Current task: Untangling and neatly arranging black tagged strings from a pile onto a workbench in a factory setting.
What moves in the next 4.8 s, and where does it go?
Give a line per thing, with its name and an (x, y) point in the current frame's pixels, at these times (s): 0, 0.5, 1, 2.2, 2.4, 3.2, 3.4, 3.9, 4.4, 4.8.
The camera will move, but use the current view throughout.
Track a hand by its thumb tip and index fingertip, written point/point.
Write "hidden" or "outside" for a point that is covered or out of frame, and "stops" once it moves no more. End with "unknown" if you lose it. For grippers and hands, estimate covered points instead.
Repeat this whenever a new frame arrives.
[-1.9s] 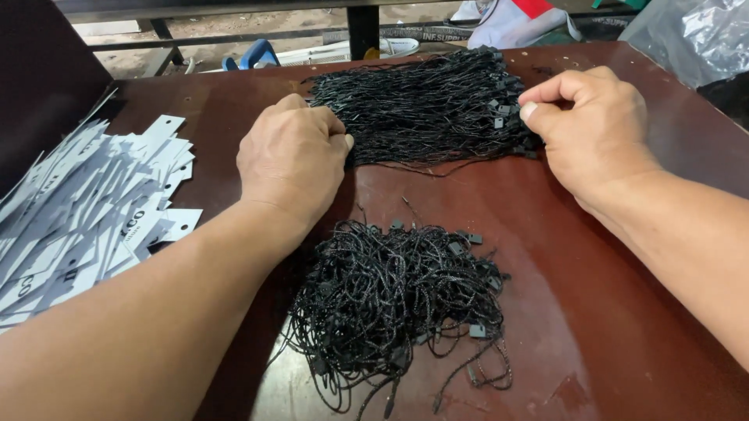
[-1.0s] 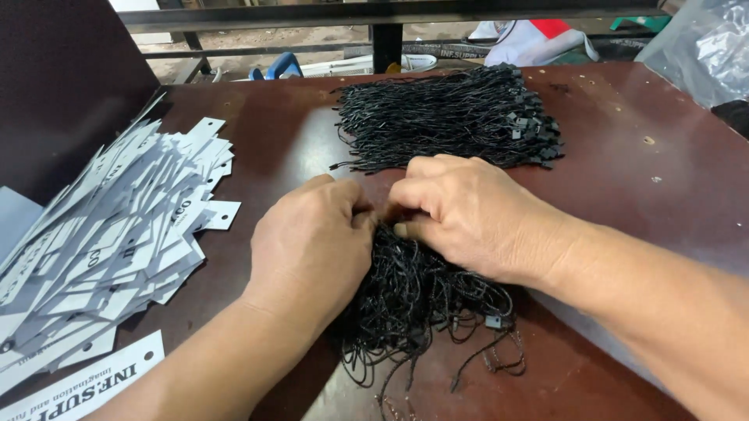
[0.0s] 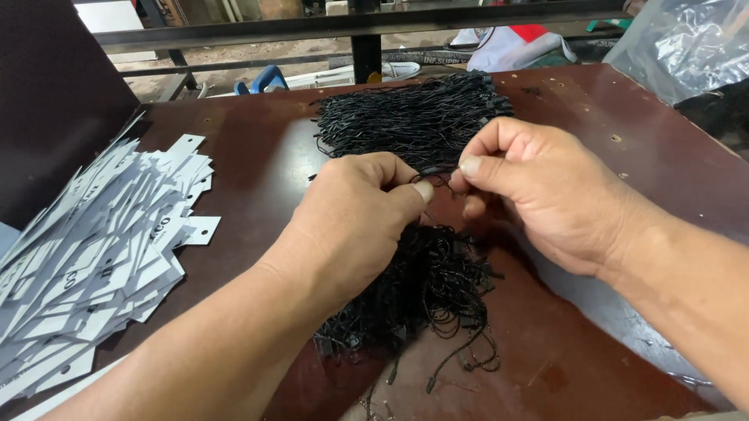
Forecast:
tangled pile of black strings: (404, 292) (404, 292) (404, 292) (404, 292) (382, 287) (371, 292) stops
black tag string: (435, 178) (432, 193) (424, 182) (457, 156) (447, 164) (472, 166) (449, 175) (429, 185) (428, 135) (425, 134)
left hand: (429, 187)/(414, 215) (425, 200)/(424, 214) (414, 193)/(410, 217) (429, 198)/(425, 217) (400, 215)/(390, 233) (408, 184)/(401, 192) (383, 176)/(377, 180) (320, 192)/(311, 202) (319, 138)/(325, 155) (337, 142)/(340, 155)
right hand: (464, 168)/(467, 165) (433, 176)/(439, 188) (430, 190)/(429, 176) (498, 112)/(486, 105) (521, 103)/(506, 111) (532, 161)/(525, 151) (522, 181)/(511, 176) (537, 170)/(528, 167) (539, 129)/(533, 131) (513, 121)/(509, 117)

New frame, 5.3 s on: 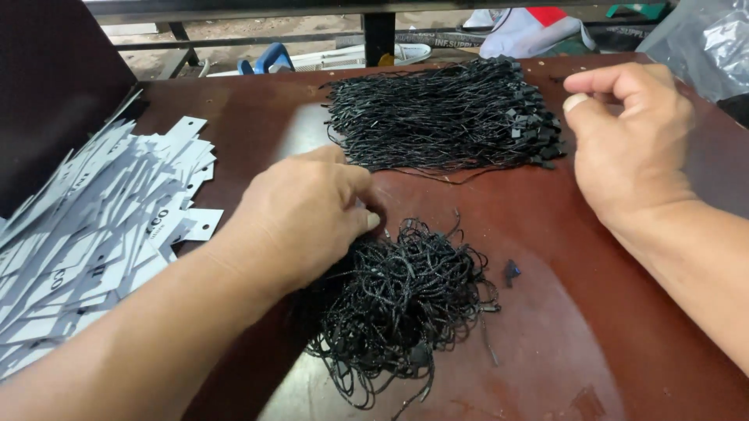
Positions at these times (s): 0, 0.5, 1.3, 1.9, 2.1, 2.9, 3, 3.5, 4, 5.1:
tangled pile of black strings: (392, 304) (392, 304) (392, 304) (392, 304) (392, 304) (392, 304) (392, 304) (405, 294) (414, 303) (413, 275)
black tag string: (377, 222) (420, 170) (495, 144) (462, 121) (455, 125) hidden hidden hidden hidden hidden
left hand: (370, 216)/(372, 217) (412, 161)/(397, 170) (404, 184)/(389, 210) (360, 125)/(357, 137) (359, 133)/(355, 130) (340, 214)/(367, 217) (340, 208)/(365, 211) (354, 227)/(375, 224) (412, 228)/(413, 218) (389, 223)/(407, 207)
right hand: (581, 103)/(568, 86) (416, 161)/(421, 162) (586, 93)/(589, 104) (568, 112)/(558, 110) (558, 114)/(550, 107) (465, 213)/(441, 205) (460, 203)/(438, 198) (443, 193)/(450, 198) (475, 188)/(456, 187) (463, 269)/(473, 272)

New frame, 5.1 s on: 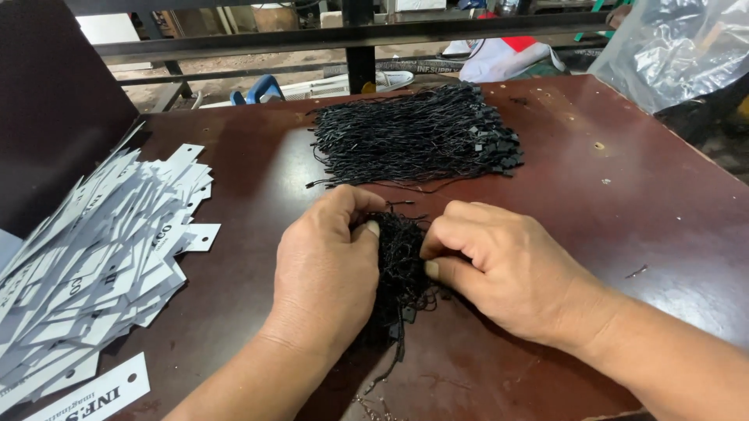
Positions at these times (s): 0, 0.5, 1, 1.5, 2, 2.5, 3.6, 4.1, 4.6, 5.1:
tangled pile of black strings: (389, 271) (393, 274) (401, 273) (406, 277) (414, 279) (369, 292) stops
black tag string: hidden hidden hidden hidden (440, 224) (446, 208) (503, 93) (430, 137) (424, 142) hidden
left hand: (366, 227)/(382, 214) (366, 217)/(371, 201) (407, 229)/(403, 213) (398, 226)/(398, 213) (420, 229)/(414, 209) (446, 224)/(444, 225) (415, 152)/(410, 179) (338, 150)/(340, 160) (347, 155)/(345, 162) (357, 175)/(358, 186)
right hand: (430, 263)/(439, 265) (421, 284)/(441, 277) (442, 238)/(455, 233) (446, 246)/(464, 245) (460, 229)/(443, 219) (439, 182)/(447, 175) (592, 41)/(591, 38) (518, 125)/(516, 126) (503, 133)/(501, 126) (499, 175)/(485, 163)

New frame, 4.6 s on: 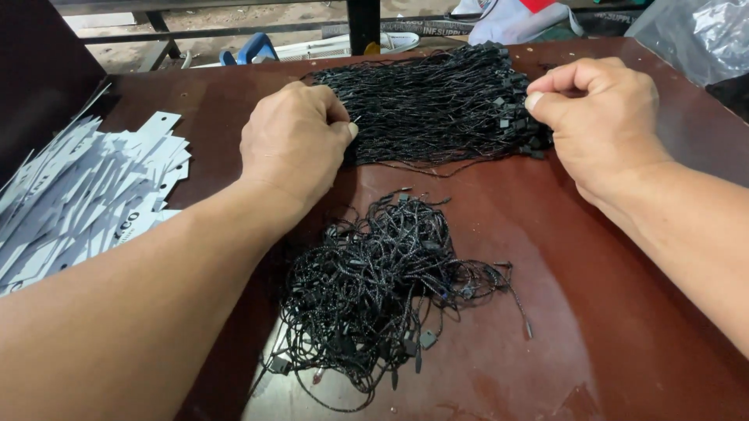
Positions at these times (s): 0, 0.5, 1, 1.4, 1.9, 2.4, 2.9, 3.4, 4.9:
tangled pile of black strings: (369, 290) (369, 290) (404, 292) (405, 287) (373, 292) (373, 292) (373, 292) (373, 292) (399, 282)
black tag string: hidden hidden (412, 200) (424, 195) (473, 122) (449, 149) (444, 103) hidden hidden
left hand: (348, 124)/(345, 133) (360, 152)/(361, 165) (397, 239)/(390, 242) (398, 232)/(388, 235) (421, 156)/(423, 189) (338, 158)/(327, 188) (349, 117)/(352, 126) (351, 142)/(365, 153) (363, 229)/(376, 230)
right hand: (535, 100)/(533, 92) (535, 155)/(518, 138) (434, 185)/(411, 181) (432, 166)/(438, 176) (536, 83)/(518, 91) (558, 132)/(552, 149) (544, 88)/(537, 92) (562, 84)/(539, 73) (461, 189)/(424, 196)

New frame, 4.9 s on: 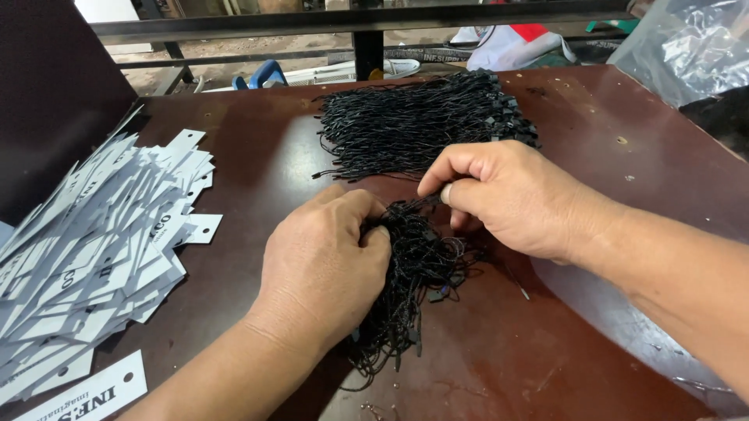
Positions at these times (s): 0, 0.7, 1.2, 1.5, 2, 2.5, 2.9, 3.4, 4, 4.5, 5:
black tag string: (431, 201) (423, 206) (447, 194) (442, 193) (451, 196) (463, 185) (460, 185) (453, 175) (537, 84) (468, 156) (434, 119)
left hand: (369, 231)/(380, 234) (372, 232)/(382, 234) (370, 233)/(383, 234) (371, 230)/(383, 233) (417, 187)/(412, 168) (465, 192)/(462, 192) (448, 182)/(450, 201) (419, 182)/(430, 197) (444, 164)/(444, 199) (370, 167)/(374, 193) (339, 123)/(339, 137)
right hand: (454, 197)/(422, 203) (430, 195)/(439, 204) (470, 181)/(451, 191) (456, 199)/(453, 193) (468, 205)/(449, 190) (457, 197)/(452, 178) (450, 194)/(455, 191) (479, 167)/(476, 175) (623, 31)/(594, 25) (573, 137)/(563, 129) (528, 112)/(526, 108)

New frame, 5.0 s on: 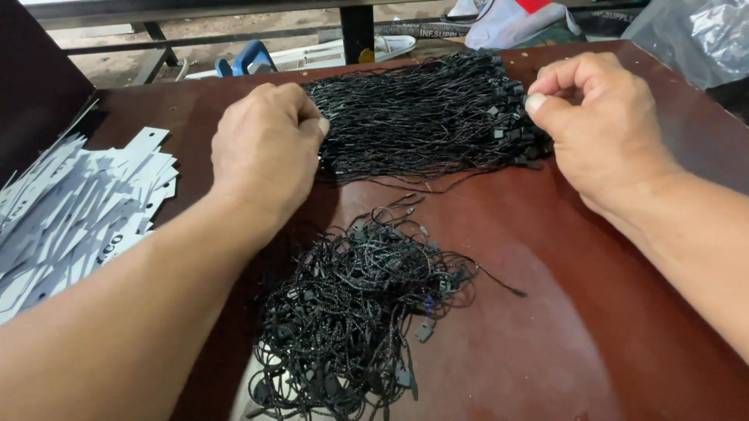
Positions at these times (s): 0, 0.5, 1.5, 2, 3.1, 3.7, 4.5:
tangled pile of black strings: (349, 316) (349, 316) (400, 304) (396, 314) (388, 315) (381, 315) (403, 293)
left hand: (316, 119)/(317, 135) (322, 132)/(324, 142) (412, 264)/(394, 268) (396, 252)/(393, 259) (382, 221)/(399, 213) (339, 220)/(361, 200) (393, 265)/(392, 267)
right hand: (537, 101)/(536, 96) (530, 107)/(527, 105) (475, 289)/(490, 298) (443, 304)/(468, 312) (439, 226)/(412, 204) (476, 223)/(466, 218) (465, 278)/(481, 288)

